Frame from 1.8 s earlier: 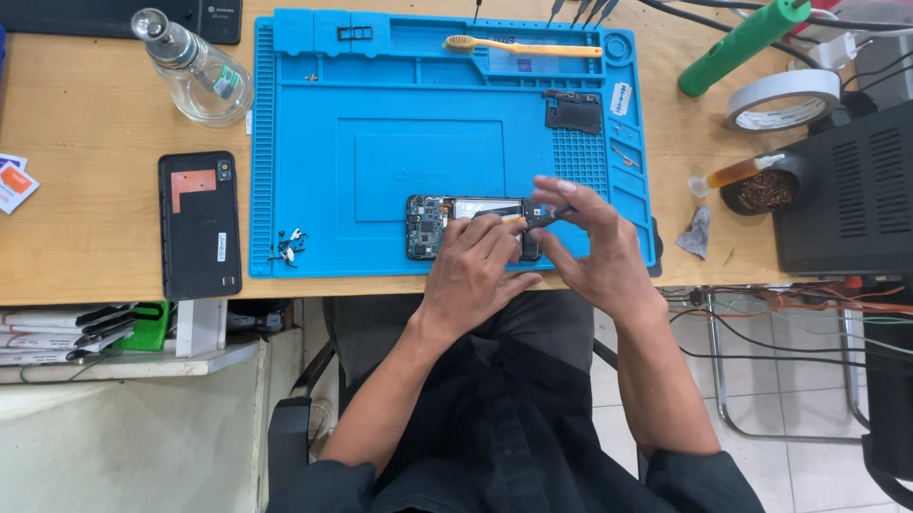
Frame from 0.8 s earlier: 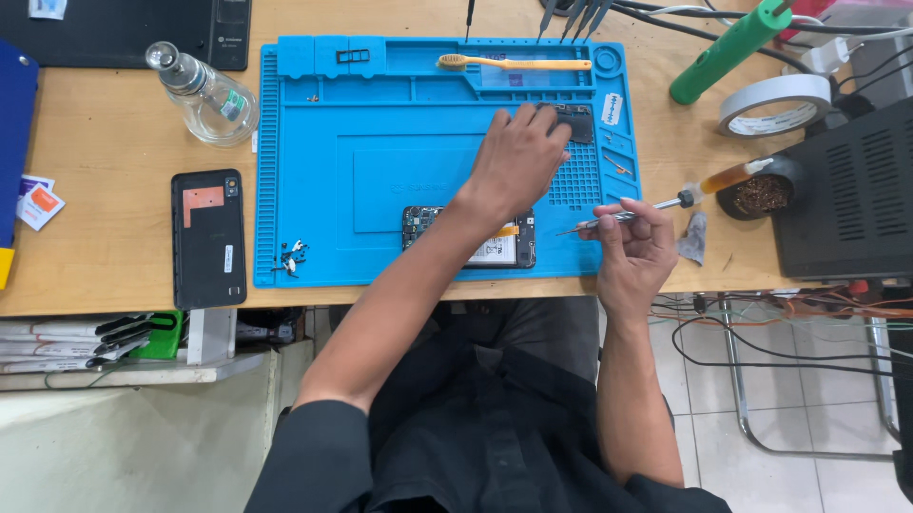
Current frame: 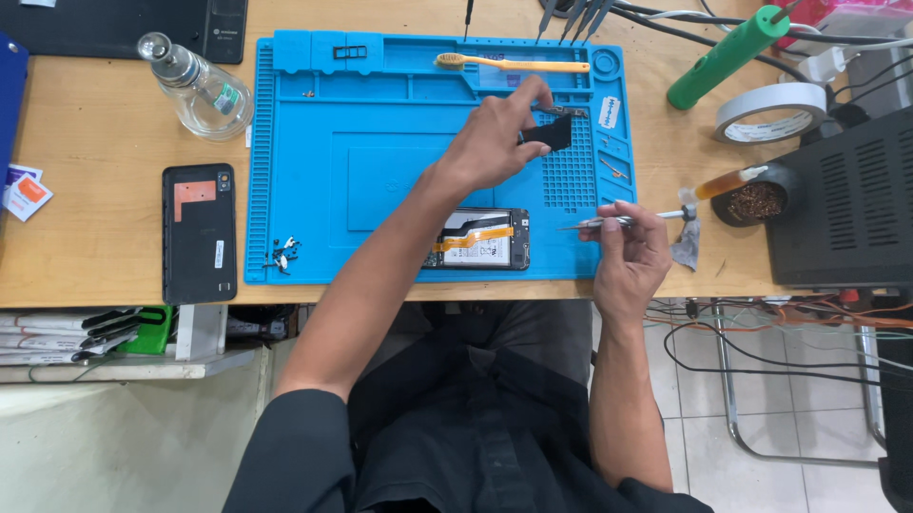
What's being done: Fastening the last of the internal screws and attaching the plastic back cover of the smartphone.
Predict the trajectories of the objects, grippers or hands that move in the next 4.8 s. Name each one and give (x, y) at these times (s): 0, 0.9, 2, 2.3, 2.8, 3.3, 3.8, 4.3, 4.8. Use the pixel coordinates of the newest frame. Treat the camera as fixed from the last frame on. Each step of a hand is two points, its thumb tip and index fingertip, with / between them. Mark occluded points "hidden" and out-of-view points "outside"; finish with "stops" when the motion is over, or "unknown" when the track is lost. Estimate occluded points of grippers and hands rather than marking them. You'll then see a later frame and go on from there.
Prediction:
silver precision screwdriver: (631, 219) (563, 226) (467, 229) (465, 230) (466, 231) (466, 213) (460, 199) (443, 196) (434, 195)
black plastic motherboard cover: (546, 134) (398, 243) (394, 240) stops
left hand: (550, 150)/(547, 109) (421, 236)/(418, 209) (415, 252)/(413, 212) (415, 265)/(413, 218) stops
right hand: (610, 219)/(617, 203) (510, 240)/(557, 220) (430, 252)/(456, 232) (430, 250)/(454, 230) (430, 250)/(454, 230) (430, 215)/(457, 214) (429, 213)/(449, 206) (423, 207)/(434, 200) (414, 207)/(424, 201)

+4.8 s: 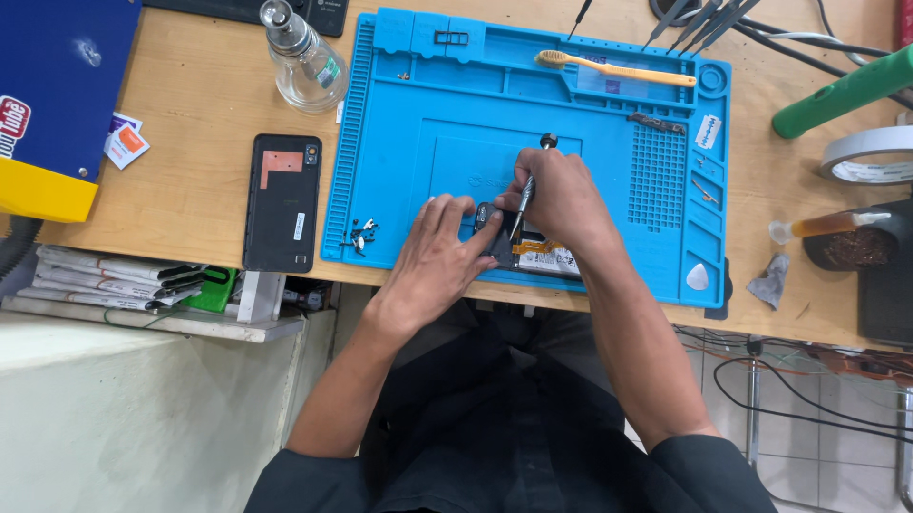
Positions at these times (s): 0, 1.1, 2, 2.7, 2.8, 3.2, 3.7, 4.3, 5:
silver precision screwdriver: (526, 195) (561, 270) (539, 278) (549, 280) (543, 279) (536, 264) (575, 268) (674, 265) (708, 242)
opened smartphone with exposed battery: (528, 242) (544, 253) (543, 261) (543, 259) (542, 259) (544, 256) (538, 236) (547, 241) (552, 238)
black plastic motherboard cover: (494, 234) (505, 248) (491, 259) (495, 258) (493, 258) (493, 253) (501, 229) (501, 235) (508, 231)
left hand: (494, 258)/(498, 222) (502, 274)/(503, 226) (505, 273)/(499, 244) (502, 270)/(497, 241) (504, 269)/(497, 240) (502, 270)/(493, 232) (508, 253)/(511, 199) (507, 256)/(512, 215) (511, 253)/(513, 212)
right hand: (502, 205)/(516, 201) (514, 257)/(531, 227) (500, 252)/(507, 246) (518, 253)/(515, 244) (511, 251)/(515, 242) (495, 241)/(524, 239) (529, 262)/(540, 228) (671, 246)/(667, 229) (679, 245)/(793, 219)

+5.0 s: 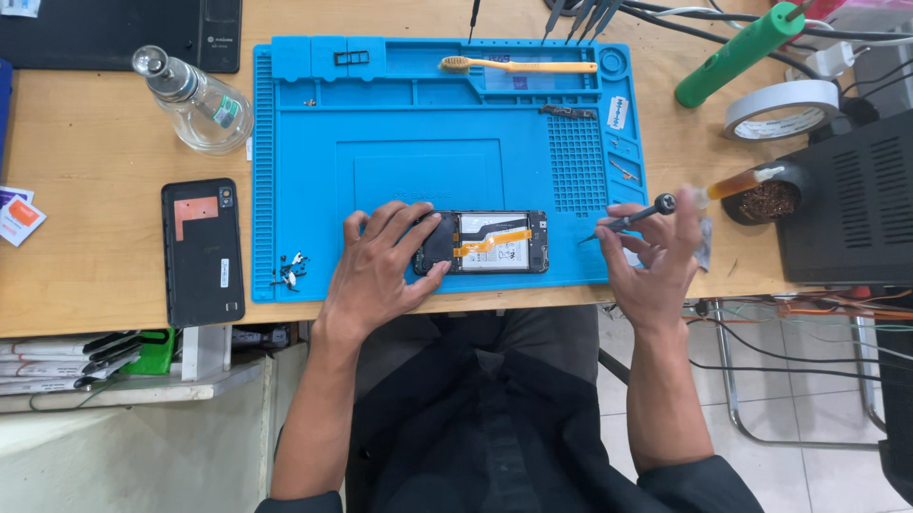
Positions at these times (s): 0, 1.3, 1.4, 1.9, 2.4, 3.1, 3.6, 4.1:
silver precision screwdriver: (625, 222) (529, 202) (513, 202) (504, 206) (504, 205) (501, 215) stops
right hand: (603, 229)/(692, 189) (515, 205)/(597, 163) (498, 206)/(567, 163) (488, 210)/(547, 167) (488, 213)/(547, 166) (485, 222)/(530, 190) stops

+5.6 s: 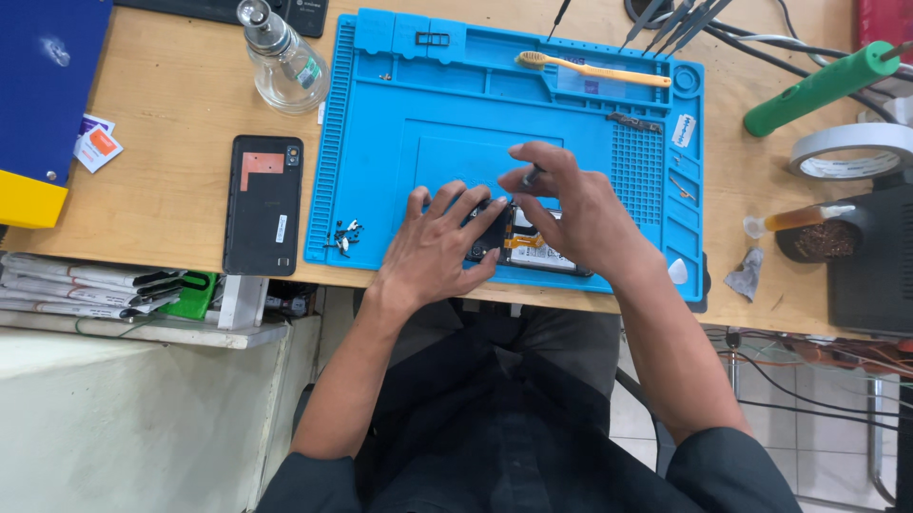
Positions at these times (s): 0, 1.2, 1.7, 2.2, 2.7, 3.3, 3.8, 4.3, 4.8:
silver precision screwdriver: (528, 182) (518, 184) (527, 178) (521, 183) (523, 177) (533, 183) (532, 182) (734, 173) (746, 167)
right hand: (518, 203)/(514, 151) (516, 204)/(497, 146) (516, 195)/(524, 132) (507, 205)/(506, 135) (514, 203)/(511, 145) (521, 182)/(534, 140) (518, 189)/(536, 137) (710, 166)/(771, 172) (736, 162)/(786, 169)

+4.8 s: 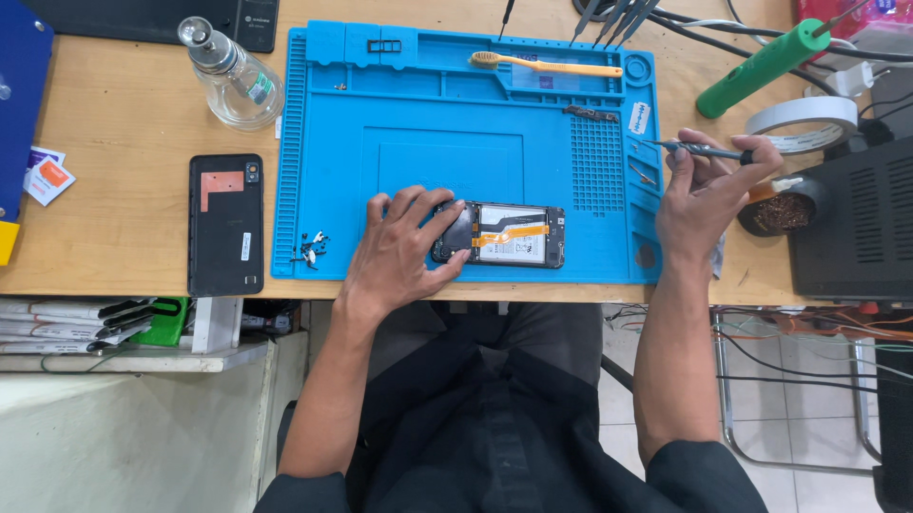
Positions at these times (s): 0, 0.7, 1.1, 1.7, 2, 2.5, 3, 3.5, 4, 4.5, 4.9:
silver precision screwdriver: (693, 148) (584, 203) (537, 222) (533, 225) (533, 224) (495, 215) (477, 222) (473, 224) (478, 215) stops
left hand: (464, 254)/(459, 206) (462, 253)/(459, 213) (460, 257)/(465, 228) (460, 256)/(468, 229) (461, 257)/(469, 234) (461, 255)/(469, 233) (462, 256)/(466, 234) stops
right hand: (685, 144)/(729, 147) (563, 205)/(629, 184) (523, 228)/(575, 203) (517, 232)/(568, 206) (519, 231)/(568, 208) (484, 231)/(492, 195) (484, 234)/(453, 197) (473, 238)/(448, 197) (488, 225)/(467, 171) (482, 232)/(486, 183) (482, 234)/(474, 186)

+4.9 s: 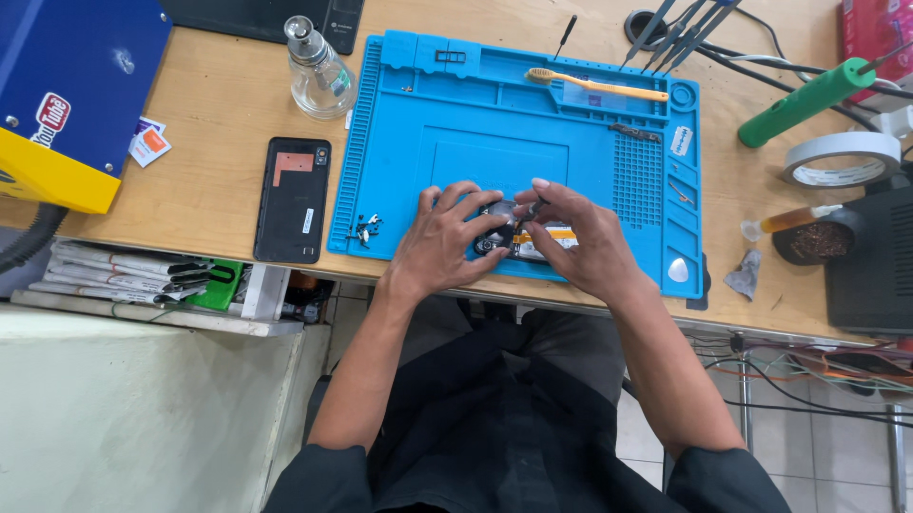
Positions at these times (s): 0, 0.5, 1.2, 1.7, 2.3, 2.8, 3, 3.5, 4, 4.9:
silver precision screwdriver: (534, 209) (529, 208) (526, 214) (527, 212) (527, 213) (530, 213) (553, 206) (751, 168) (746, 171) (571, 234)
right hand: (528, 228)/(530, 178) (518, 232)/(521, 180) (520, 228)/(530, 179) (526, 225)/(529, 184) (525, 227)/(533, 179) (523, 232)/(541, 178) (535, 224)/(586, 169) (724, 159)/(794, 159) (719, 161)/(795, 157) (546, 241)/(628, 198)

